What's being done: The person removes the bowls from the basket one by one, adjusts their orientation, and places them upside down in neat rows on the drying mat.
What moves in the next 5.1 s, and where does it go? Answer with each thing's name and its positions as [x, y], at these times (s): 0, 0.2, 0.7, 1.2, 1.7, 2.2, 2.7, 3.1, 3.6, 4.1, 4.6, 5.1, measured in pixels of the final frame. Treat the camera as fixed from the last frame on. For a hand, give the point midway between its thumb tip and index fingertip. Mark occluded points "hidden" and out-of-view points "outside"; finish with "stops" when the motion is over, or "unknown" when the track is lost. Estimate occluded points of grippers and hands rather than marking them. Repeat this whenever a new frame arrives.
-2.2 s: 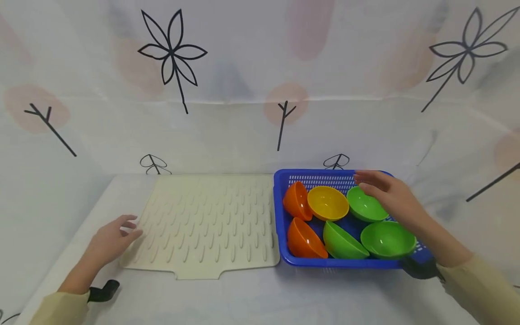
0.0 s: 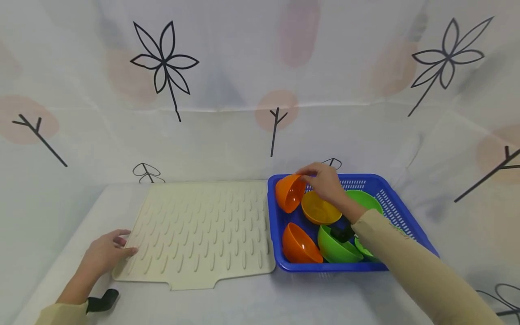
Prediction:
small orange bowl: [290, 193] [298, 190] [303, 190] [295, 208] [275, 224] [259, 227] [250, 225] [244, 225] [240, 226] [234, 227] [229, 223] [229, 226]
left hand: [137, 243] [137, 243] [145, 233] [183, 216] [230, 225] [248, 227] [242, 224] [235, 223] [233, 225] [228, 226] [226, 230] [227, 233]
right hand: [307, 176] [310, 173] [322, 179] [313, 195] [294, 210] [279, 212] [272, 211] [270, 213] [268, 217] [263, 219] [259, 218] [255, 222]

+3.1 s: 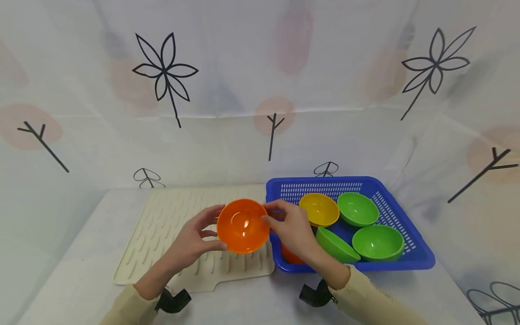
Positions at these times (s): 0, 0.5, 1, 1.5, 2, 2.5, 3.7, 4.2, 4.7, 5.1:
small orange bowl: [243, 227] [239, 228] [234, 229] [229, 225] [229, 228] [227, 228] [204, 225] [192, 212] [184, 200] [176, 199]
left hand: [235, 225] [232, 227] [227, 228] [225, 233] [227, 235] [227, 230] [205, 223] [193, 210] [187, 198] [179, 193]
right hand: [269, 215] [266, 219] [262, 221] [257, 220] [253, 224] [247, 227] [224, 226] [213, 216] [205, 208] [197, 208]

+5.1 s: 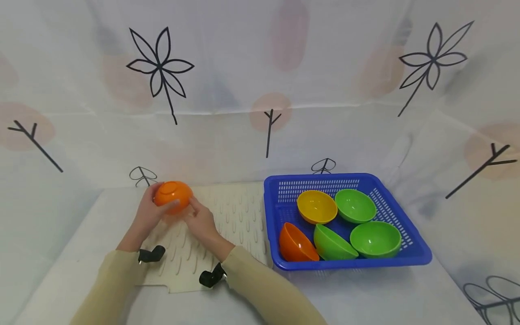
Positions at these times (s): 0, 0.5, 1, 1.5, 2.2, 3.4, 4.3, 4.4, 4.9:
right hand: [194, 206] [190, 209] [190, 209] [190, 208] [203, 193] [330, 182] [332, 195] stops

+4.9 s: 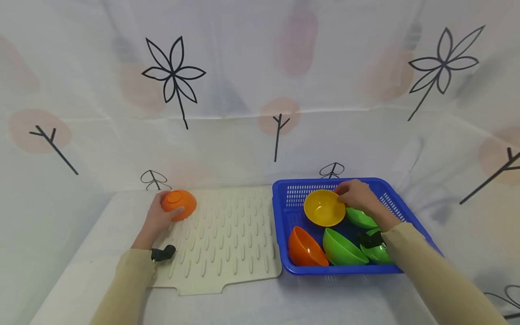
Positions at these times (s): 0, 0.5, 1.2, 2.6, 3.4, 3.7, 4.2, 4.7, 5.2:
small yellow bowl: [324, 208] [323, 198] [317, 201] [272, 233] [253, 234] [249, 233] [249, 229] [247, 226] [245, 225]
left hand: [181, 200] [180, 199] [180, 199] [244, 222] [251, 230] [247, 228] [244, 229] [241, 227] [240, 227]
right hand: [344, 197] [345, 191] [338, 192] [295, 219] [278, 222] [275, 221] [275, 218] [277, 216] [273, 213]

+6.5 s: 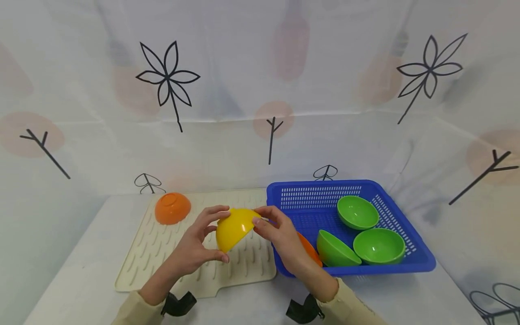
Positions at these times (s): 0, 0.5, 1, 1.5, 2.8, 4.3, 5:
small yellow bowl: [236, 228] [234, 229] [231, 229] [224, 227] [216, 212] [208, 205] [210, 205]
left hand: [238, 234] [235, 228] [233, 229] [227, 229] [217, 211] [211, 199] [213, 200]
right hand: [260, 217] [260, 216] [256, 218] [245, 227] [236, 214] [228, 212] [229, 210]

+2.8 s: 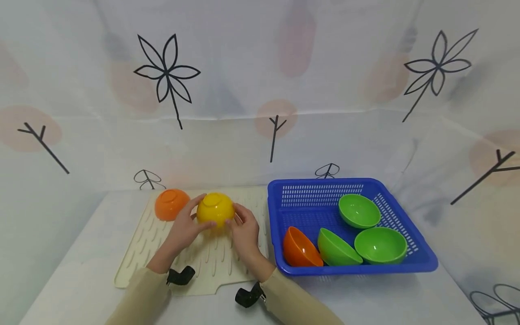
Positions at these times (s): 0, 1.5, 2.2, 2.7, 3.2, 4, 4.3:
small yellow bowl: [216, 210] [209, 203] stops
left hand: [218, 209] [212, 197] stops
right hand: [237, 212] [228, 210] [229, 208] [221, 205] [270, 179] [370, 185] [369, 191]

